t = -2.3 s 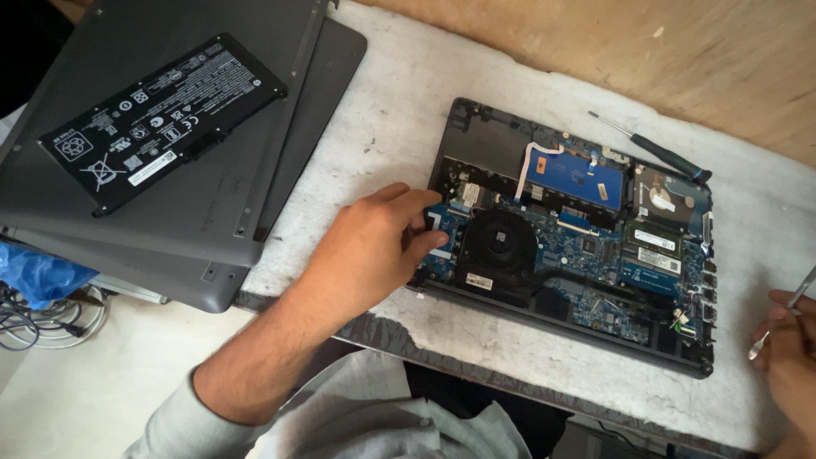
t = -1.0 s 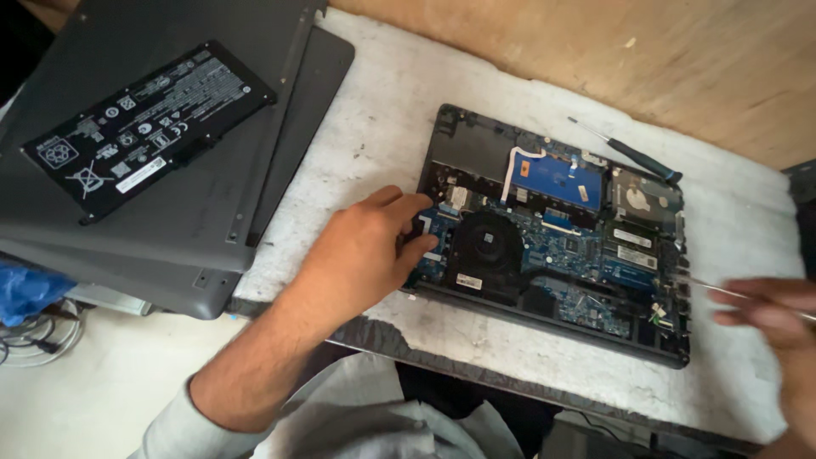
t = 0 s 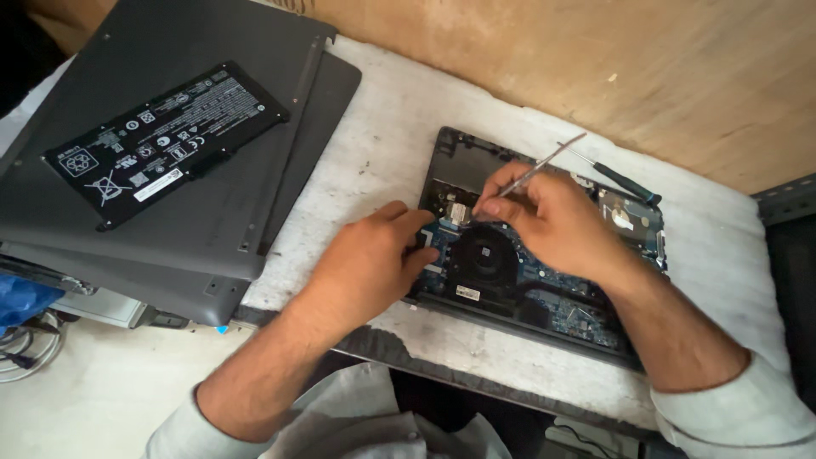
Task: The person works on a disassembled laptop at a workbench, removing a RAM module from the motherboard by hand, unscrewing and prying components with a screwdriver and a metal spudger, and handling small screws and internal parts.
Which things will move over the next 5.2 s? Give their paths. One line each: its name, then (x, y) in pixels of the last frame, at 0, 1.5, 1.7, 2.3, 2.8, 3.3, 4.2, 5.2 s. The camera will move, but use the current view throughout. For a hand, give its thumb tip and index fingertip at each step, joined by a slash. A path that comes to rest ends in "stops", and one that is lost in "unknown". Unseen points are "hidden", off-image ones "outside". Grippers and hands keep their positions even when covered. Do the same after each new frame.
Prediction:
metal spudger: (529, 173) (569, 208) (553, 216) (548, 208) (547, 224) (545, 208) (550, 217) (543, 297)
right hand: (490, 205)/(487, 203) (525, 215)/(511, 214) (511, 223)/(496, 219) (504, 219)/(494, 224) (501, 227)/(496, 218) (505, 212)/(495, 215) (507, 221)/(499, 218) (506, 295)/(497, 272)

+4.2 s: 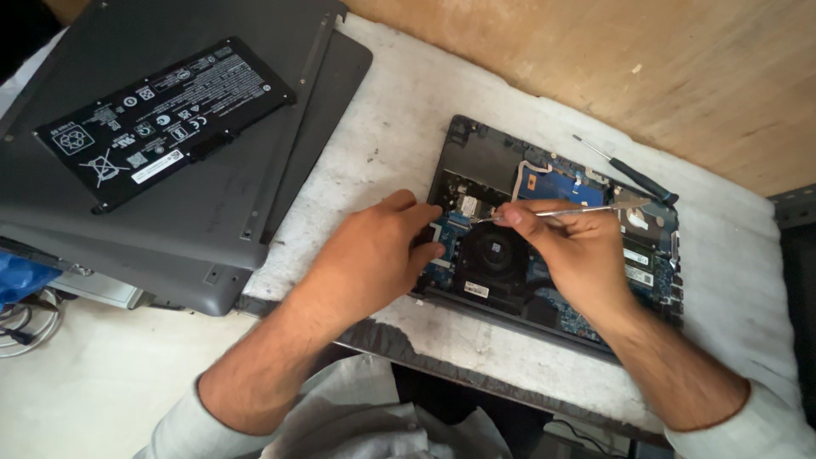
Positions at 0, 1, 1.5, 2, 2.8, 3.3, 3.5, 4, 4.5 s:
metal spudger: (561, 213) (551, 295) (501, 286) (500, 289) (497, 289) (500, 290) (500, 291) (505, 287) (522, 286)
left hand: (436, 250)/(436, 216) (439, 246)/(440, 217) (430, 242)/(437, 210) (426, 238)/(436, 211) (424, 262)/(435, 213) (421, 267)/(420, 251) (419, 266)/(417, 256) (424, 267)/(426, 251) (443, 267)/(440, 252)
right hand: (516, 215)/(507, 212) (513, 292)/(505, 268) (466, 306)/(477, 287) (462, 304)/(475, 286) (461, 305)/(473, 287) (463, 304)/(473, 286) (464, 303)/(471, 283) (468, 303)/(479, 285) (485, 304)/(492, 286)

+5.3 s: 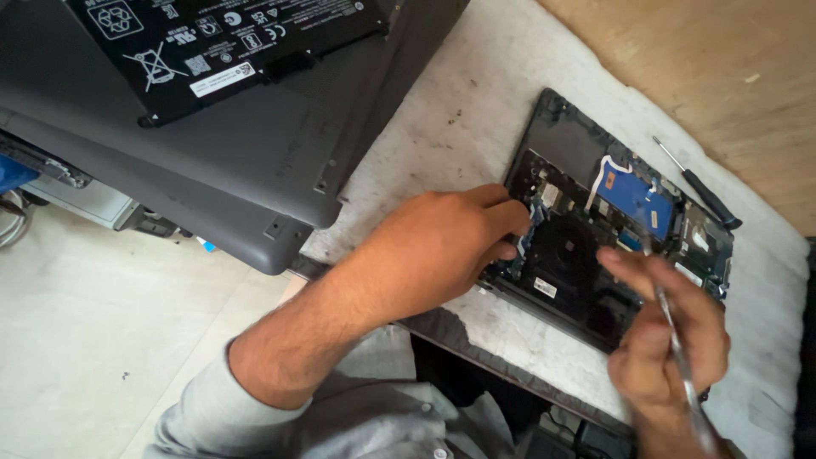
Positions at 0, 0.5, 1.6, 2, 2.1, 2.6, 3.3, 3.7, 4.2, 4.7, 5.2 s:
metal spudger: (672, 331) (650, 359) (629, 324) (595, 341) (525, 342) (416, 231) (496, 226) (527, 318) (521, 355) (519, 353) (508, 316)
small blue circuit board with ports: (524, 235) (490, 172) (464, 208) (485, 277) (495, 341) (370, 215) (452, 248) (479, 346) (475, 385) (474, 369) (461, 344)
tiny metal part: hidden hidden hidden hidden hidden hidden hidden (545, 347) (527, 347) (527, 351) (527, 355)
left hand: (513, 256)/(512, 236) (492, 169)/(489, 166) (488, 214)/(485, 190) (533, 315)/(540, 281) (533, 372)/(541, 338) (424, 199)/(408, 226) (505, 239)/(490, 251) (539, 351)/(548, 323) (530, 357)/(542, 346) (512, 360)/(516, 345) (521, 358)/(523, 347)
right hand: (663, 336)/(662, 265) (605, 350)/(582, 298) (543, 304)/(546, 277) (541, 357)/(557, 345) (505, 383)/(519, 364) (501, 282)/(492, 264) (539, 278)/(536, 272) (557, 350)/(552, 342) (531, 374)/(537, 352) (533, 373)/(543, 349) (530, 367)/(550, 349)

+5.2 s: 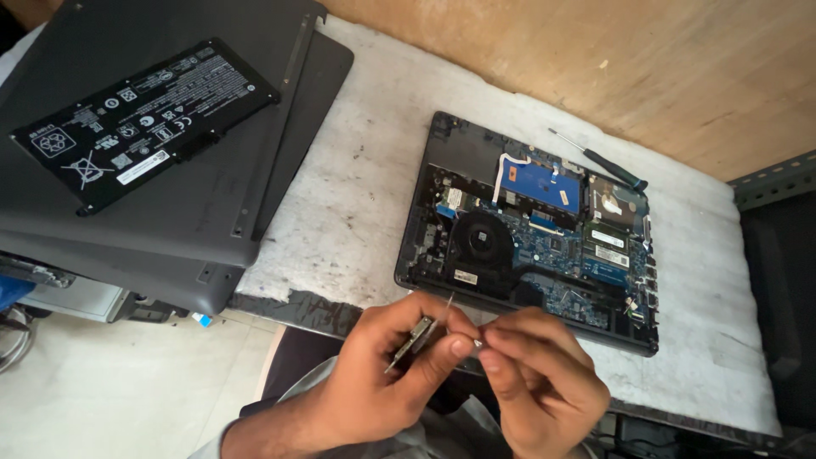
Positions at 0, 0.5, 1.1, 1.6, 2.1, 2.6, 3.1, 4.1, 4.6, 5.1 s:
metal spudger: (447, 310) (450, 319) (456, 323) (461, 338) (461, 330) (458, 326) (465, 358) (454, 363) (463, 372) (463, 363)
small blue circuit board with ports: (411, 344) (411, 348) (413, 353) (422, 356) (423, 348) (424, 342) (427, 372) (425, 368) (433, 374) (433, 368)
tiny metal part: (478, 343) (477, 344) (477, 340) (478, 342) (475, 346) (480, 348) (491, 354) (494, 345) (493, 359) (486, 350)
left hand: (465, 344)/(467, 335) (465, 350)/(467, 346) (469, 355)/(466, 345) (459, 360)/(459, 333) (465, 363)/(462, 342) (458, 361)/(461, 341) (464, 364)/(472, 342) (451, 365)/(468, 341) (472, 375)/(480, 347) (459, 371)/(472, 345)
right hand: (483, 353)/(496, 332) (479, 351)/(491, 335) (479, 344)/(491, 333) (484, 340)/(495, 330) (483, 350)/(487, 336) (492, 346)/(487, 336) (503, 356)/(493, 347) (502, 351)/(505, 341) stops

